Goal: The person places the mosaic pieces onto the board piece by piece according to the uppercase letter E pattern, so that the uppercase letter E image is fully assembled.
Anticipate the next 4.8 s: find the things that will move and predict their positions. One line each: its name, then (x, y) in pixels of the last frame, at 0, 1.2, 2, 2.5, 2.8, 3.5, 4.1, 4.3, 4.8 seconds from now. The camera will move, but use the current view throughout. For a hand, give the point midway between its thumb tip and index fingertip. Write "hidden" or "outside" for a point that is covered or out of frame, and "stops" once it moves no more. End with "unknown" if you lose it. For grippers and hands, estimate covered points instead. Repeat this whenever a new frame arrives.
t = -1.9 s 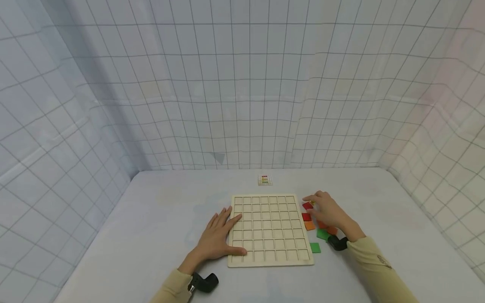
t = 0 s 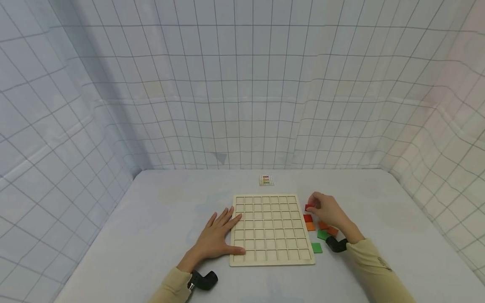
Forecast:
red square tile: (310, 207) (261, 207) stops
right hand: (300, 208) (256, 207) (252, 205) (253, 205) (252, 205) (257, 209) (281, 209) (294, 203) (311, 200)

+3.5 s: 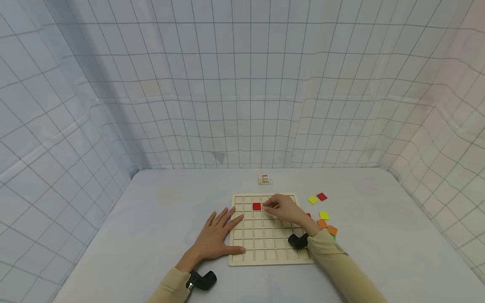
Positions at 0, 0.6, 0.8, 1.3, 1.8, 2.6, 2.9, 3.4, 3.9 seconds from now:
red square tile: (322, 196) (322, 196) (322, 196) (322, 197) (322, 200) (325, 206) (326, 206) (324, 206) (309, 204)
right hand: (255, 208) (279, 208) (293, 202) (310, 199) (312, 201) (315, 209) (316, 208) (314, 208) (300, 206)

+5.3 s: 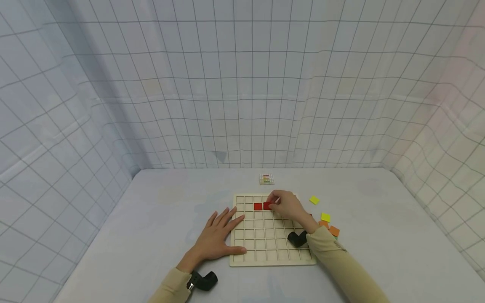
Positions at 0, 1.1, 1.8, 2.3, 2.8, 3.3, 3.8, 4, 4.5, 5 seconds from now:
right hand: (261, 205) (262, 206) (264, 207) (281, 207) (299, 211) (299, 217) stops

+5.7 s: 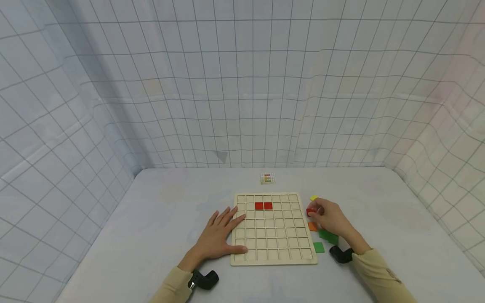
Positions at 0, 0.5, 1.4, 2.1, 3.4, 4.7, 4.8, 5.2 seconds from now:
red square tile: (311, 211) (292, 207) (278, 205) stops
right hand: (300, 213) (283, 207) (271, 203) (271, 204) (295, 199) (305, 208) stops

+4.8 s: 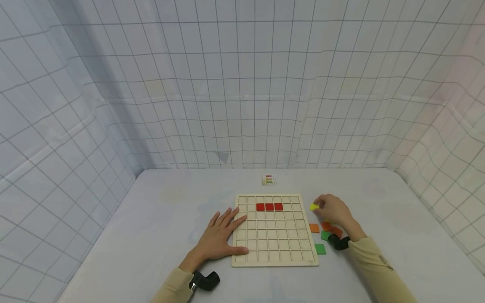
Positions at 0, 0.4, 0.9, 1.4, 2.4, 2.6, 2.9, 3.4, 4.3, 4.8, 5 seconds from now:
yellow square tile: (314, 206) (314, 208) (314, 210) (294, 209) (263, 216) stops
right hand: (307, 209) (305, 210) (306, 209) (286, 210) (256, 214) (256, 214) (256, 214) (258, 214) (258, 220) (282, 225) (294, 224)

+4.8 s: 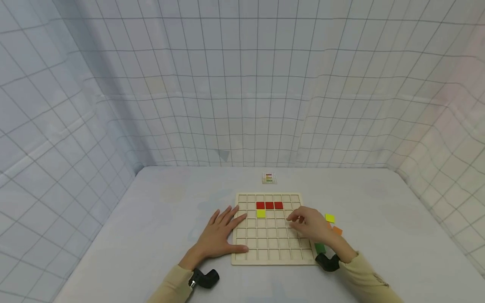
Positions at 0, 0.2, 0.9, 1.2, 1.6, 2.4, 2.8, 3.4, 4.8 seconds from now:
orange square tile: (314, 226) (314, 225) (314, 223) (315, 222) (315, 221) (298, 216) (277, 221) (261, 222) (261, 222)
right hand: (282, 223) (293, 223) (304, 224) (305, 223) (306, 223) (286, 219) (269, 222) (255, 220) (262, 233)

